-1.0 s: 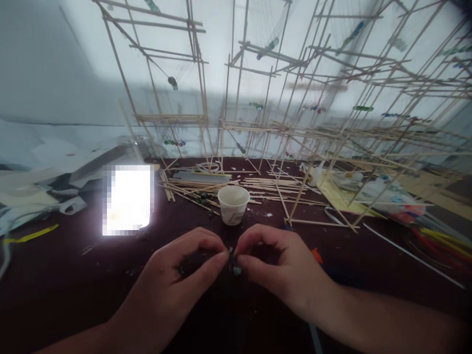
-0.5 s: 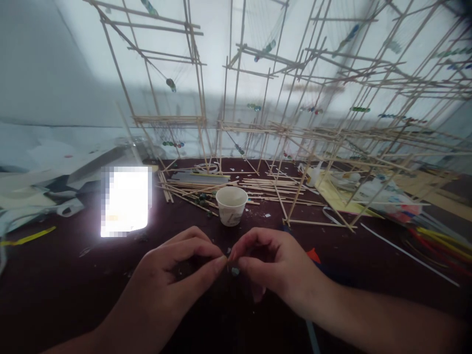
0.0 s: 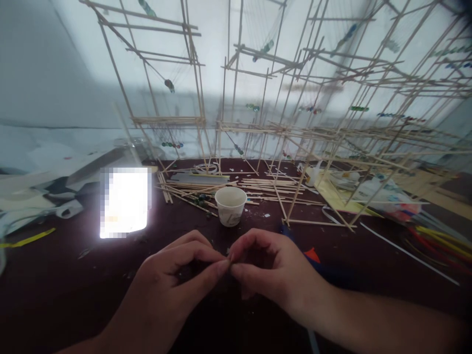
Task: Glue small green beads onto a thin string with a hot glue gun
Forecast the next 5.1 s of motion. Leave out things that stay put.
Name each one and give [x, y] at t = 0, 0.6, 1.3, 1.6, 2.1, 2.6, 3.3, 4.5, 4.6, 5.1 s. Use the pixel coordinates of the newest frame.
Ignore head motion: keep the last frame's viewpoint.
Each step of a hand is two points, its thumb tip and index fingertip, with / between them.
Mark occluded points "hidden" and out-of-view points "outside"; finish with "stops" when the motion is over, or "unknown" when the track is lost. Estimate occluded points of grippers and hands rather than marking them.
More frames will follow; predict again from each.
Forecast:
left hand: [228, 259]/[228, 276] [224, 258]/[225, 274] [220, 247]/[220, 260] [219, 244]/[214, 256] [225, 247]/[222, 253] [226, 250]/[223, 256] [220, 254]/[218, 256] unknown
right hand: [218, 284]/[231, 260] [233, 277]/[233, 271] [220, 278]/[224, 255] [252, 248]/[248, 249] [273, 261]/[264, 281] [276, 274]/[264, 297] [277, 268]/[263, 287] [263, 268]/[256, 285] [268, 268]/[254, 281] [276, 273]/[256, 288]

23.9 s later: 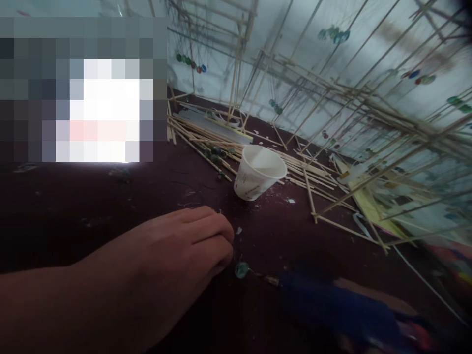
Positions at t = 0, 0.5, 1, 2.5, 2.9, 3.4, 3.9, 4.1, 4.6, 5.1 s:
green glass bead: [242, 269] [242, 269] [242, 269] [242, 269] [242, 269] [242, 269] [242, 267] [243, 266] [244, 259] [244, 260]
left hand: [219, 254]/[227, 276] [229, 250]/[225, 279] [225, 253]/[225, 277] [221, 255]/[232, 271] [224, 257]/[230, 272] [228, 258]/[228, 273] [226, 254]/[227, 267] [222, 256]/[231, 263] [219, 258]/[237, 256] [218, 261]/[237, 253]

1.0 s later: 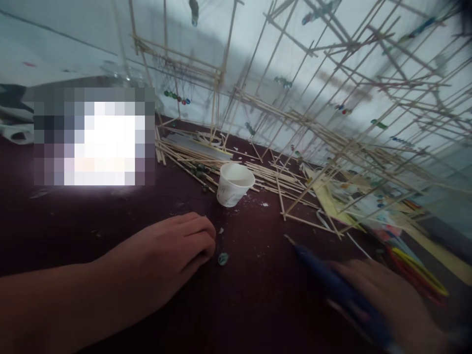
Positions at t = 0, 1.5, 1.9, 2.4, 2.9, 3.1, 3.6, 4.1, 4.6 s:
green glass bead: [223, 259] [223, 259] [223, 259] [223, 259] [223, 255] [224, 256] [225, 251] stops
left hand: [210, 247]/[210, 265] [207, 249]/[216, 261] [209, 250]/[215, 262] [212, 251]/[213, 263] [210, 246]/[212, 257] [207, 249]/[215, 255] [206, 252]/[219, 250] stops

